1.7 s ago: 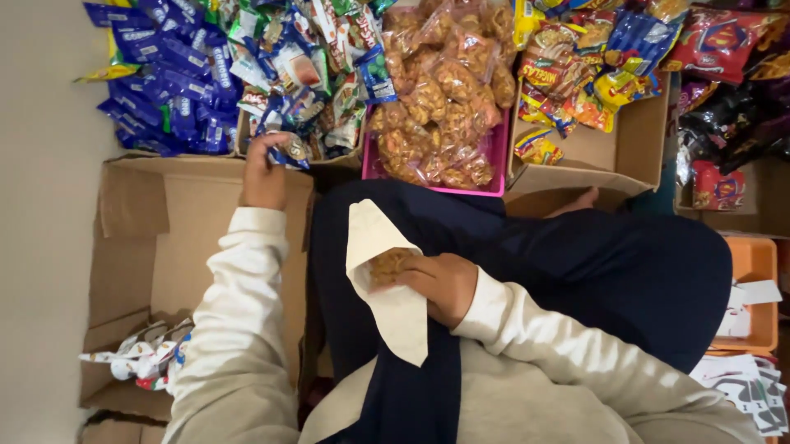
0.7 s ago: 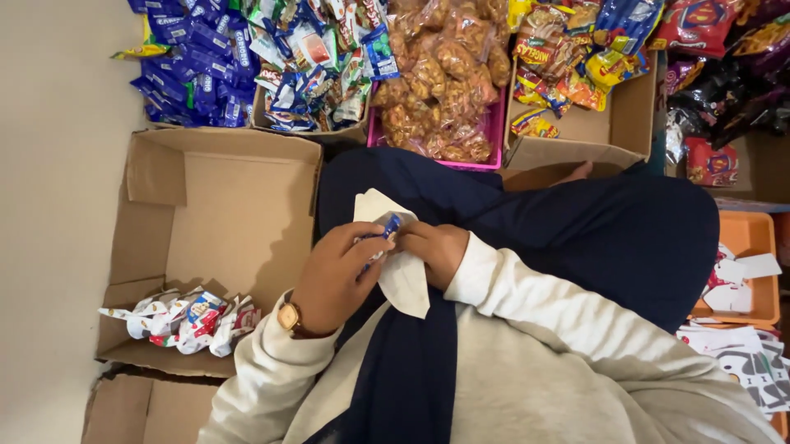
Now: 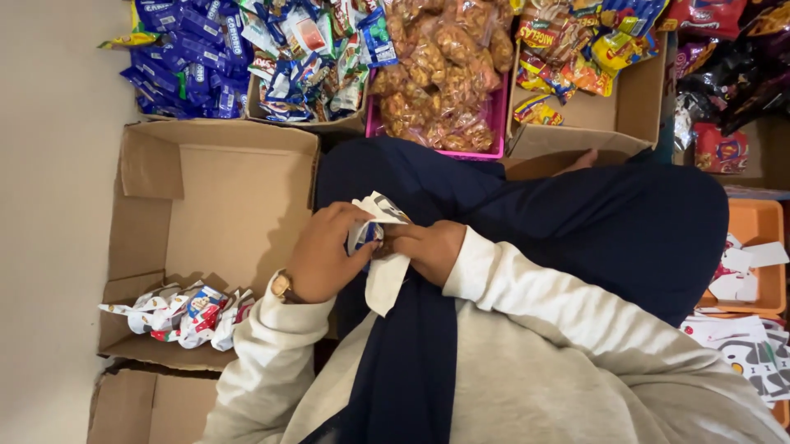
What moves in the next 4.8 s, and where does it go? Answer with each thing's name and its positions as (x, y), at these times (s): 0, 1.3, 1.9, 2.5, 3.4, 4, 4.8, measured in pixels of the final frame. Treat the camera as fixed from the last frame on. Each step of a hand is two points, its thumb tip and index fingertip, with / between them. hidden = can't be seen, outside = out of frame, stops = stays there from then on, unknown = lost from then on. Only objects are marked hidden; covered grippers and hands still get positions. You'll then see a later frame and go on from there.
white penguin-print gift bag: (386, 250) (395, 247) (395, 245) (396, 244) (392, 208) (382, 195) (382, 200)
blue and white snack packet: (368, 234) (381, 235) hidden hidden (370, 205) (363, 199) (361, 203)
left hand: (370, 247)/(373, 219) (372, 214)/(376, 194) (391, 227)/(367, 156) (383, 219)/(381, 164) (315, 151)/(297, 125) (248, 110)/(246, 116) (193, 100)/(158, 87)
right hand: (402, 252)/(396, 253) (413, 263)/(406, 256) (407, 254)/(403, 254) (406, 252)/(407, 256) (409, 231)/(393, 217) (401, 210)/(386, 200) (398, 217)/(384, 205)

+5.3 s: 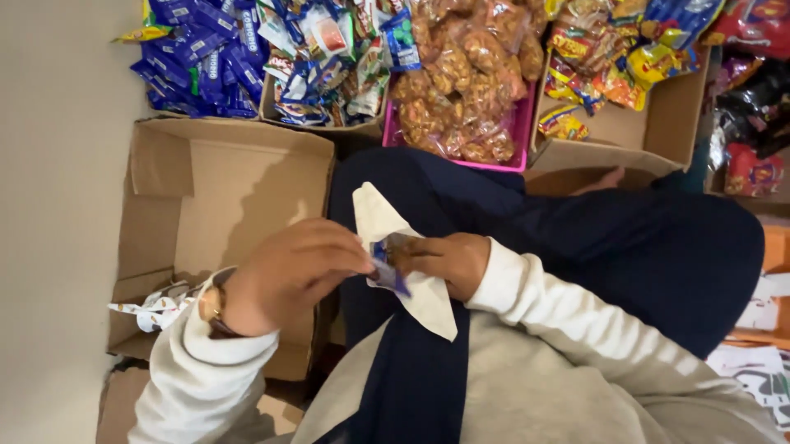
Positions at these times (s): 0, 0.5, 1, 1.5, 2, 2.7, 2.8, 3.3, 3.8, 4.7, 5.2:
white penguin-print gift bag: (402, 261) (416, 281) (405, 275) (407, 288) (400, 277) (432, 263) (434, 264) (442, 249) (420, 240) (452, 252) (459, 255)
dark blue-purple snack packet: (389, 275) (398, 267) (392, 270) (384, 273) (393, 269) (420, 244) (422, 244) (443, 253) (420, 231) (448, 233) hidden
brown snack in clear wrapper: (400, 250) (407, 262) (414, 274) (406, 281) (419, 270) (437, 255) (440, 253) (454, 242) (434, 224) hidden hidden
left hand: (358, 266)/(368, 263) (402, 269)/(411, 266) (351, 236)/(328, 208) (363, 257)/(363, 247) (390, 294)/(399, 232) (442, 286)/(427, 228) (449, 287)/(435, 237) (445, 273)/(418, 230) (429, 263)/(398, 222) (399, 229)/(422, 220) (437, 231)/(438, 239)
right hand: (417, 278)/(404, 265) (416, 294)/(410, 282) (418, 285)/(423, 277) (406, 287)/(419, 286) (426, 304)/(424, 299) (456, 223)/(463, 219) (467, 215)/(482, 200) (523, 208)/(544, 148) (511, 210)/(528, 161) (482, 210)/(484, 211) (498, 211)/(488, 198)

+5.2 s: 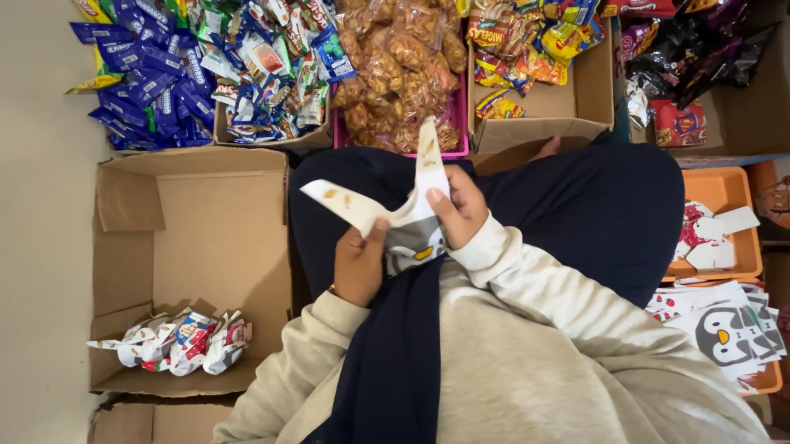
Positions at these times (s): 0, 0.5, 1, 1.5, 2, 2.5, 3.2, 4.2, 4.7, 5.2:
white penguin-print gift bag: (409, 237) (406, 235) (422, 244) (434, 236) (429, 227) (431, 225) (438, 229) (450, 223) (472, 237) (478, 237)
pink and white gift tag: hidden hidden hidden hidden hidden hidden hidden (692, 198) (617, 183) (567, 211)
left hand: (385, 218)/(391, 227) (318, 219)/(324, 179) (379, 214)/(400, 202) (399, 222)/(417, 221) (387, 209)/(399, 205) (387, 206)/(399, 206) (397, 207)/(407, 204) (414, 202)/(434, 197) (453, 215)/(467, 217) (459, 240)/(473, 223)
right hand: (432, 188)/(423, 179) (425, 190)/(423, 193) (453, 186)/(461, 153) outside (681, 218)/(679, 209) (622, 247)/(620, 236) (608, 246)/(609, 242) (716, 206)/(729, 197) (669, 176)/(681, 163) (603, 204)/(594, 162)

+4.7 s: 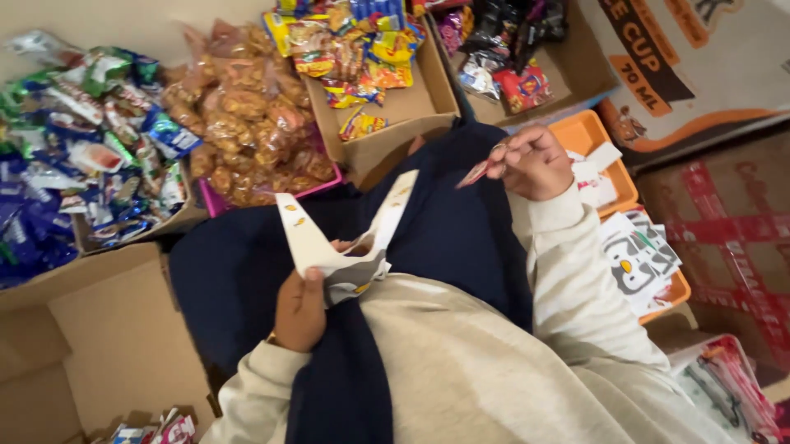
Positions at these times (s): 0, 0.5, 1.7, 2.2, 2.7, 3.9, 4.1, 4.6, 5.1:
white penguin-print gift bag: (351, 271) (357, 268) (355, 280) (340, 280) (333, 290) (336, 288) (334, 287) (336, 284) (317, 272)
pink and white gift tag: (475, 173) (427, 218) hidden (392, 257) (369, 291) (377, 289) (371, 284) (370, 280) (353, 267)
left hand: (320, 258)/(343, 252) (340, 278)/(352, 255) (318, 285)/(348, 262) (284, 279)/(309, 241) (289, 282)/(314, 244) (298, 286)/(312, 250) (299, 279)/(314, 258) (314, 270)/(311, 252) (271, 257)/(284, 237)
right hand: (511, 154)/(515, 140) (453, 203)/(433, 167) (394, 261)/(383, 243) (385, 274)/(401, 260) (371, 281)/(357, 276) (352, 272)/(341, 221) (348, 255)/(337, 246) (343, 253)/(338, 212) (353, 244)/(343, 219)

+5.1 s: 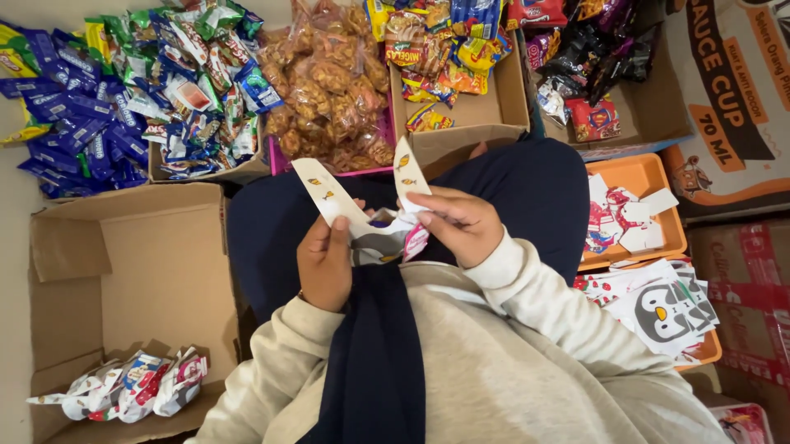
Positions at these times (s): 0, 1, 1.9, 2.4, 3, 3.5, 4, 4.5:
white penguin-print gift bag: (380, 241) (402, 242) (400, 262) (400, 259) (403, 261) (392, 257) (386, 246) (396, 256)
left hand: (340, 217)/(353, 201) (395, 252)/(383, 218) (375, 234)/(359, 224) (377, 234)/(367, 218) (391, 257)/(398, 233) (375, 229)/(374, 213) (358, 214)/(346, 198) (408, 279)/(390, 202)
right hand: (421, 221)/(418, 195) (414, 221)/(410, 201) (423, 258)/(407, 260) (412, 247)/(403, 228) (405, 254)/(404, 246) (410, 261)/(405, 260) (415, 258)/(404, 258) (410, 258)/(404, 251)

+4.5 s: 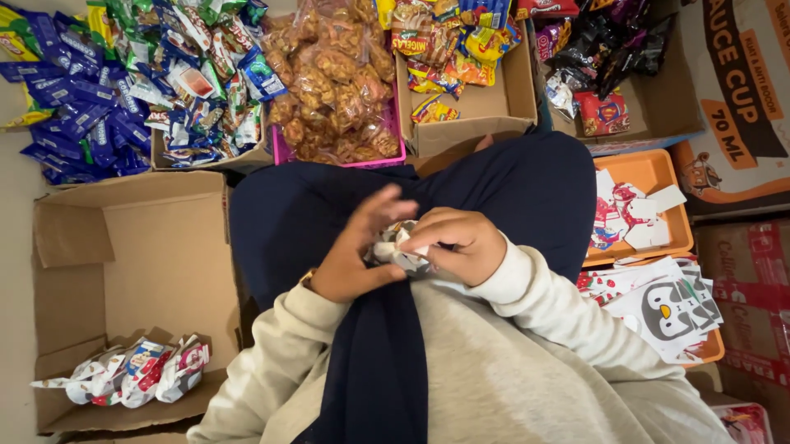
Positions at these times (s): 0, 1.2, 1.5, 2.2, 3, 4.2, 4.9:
white penguin-print gift bag: (397, 249) (386, 237) (388, 246) (336, 267) (205, 367) (201, 347) hidden
pink and white gift tag: hidden (414, 252) (411, 257) (354, 250) (225, 356) hidden hidden
left hand: (410, 273)/(393, 195) (379, 204)/(396, 203) (374, 213)/(394, 216) (318, 253)/(321, 243) (217, 376)/(203, 356) (202, 345)/(198, 340) (210, 314)/(203, 302)
right hand: (412, 251)/(406, 245) (406, 242)/(402, 203) (404, 262)/(406, 199) (425, 256)/(408, 212) (441, 193)/(435, 188) (439, 194)/(434, 185) (512, 184)/(508, 169)

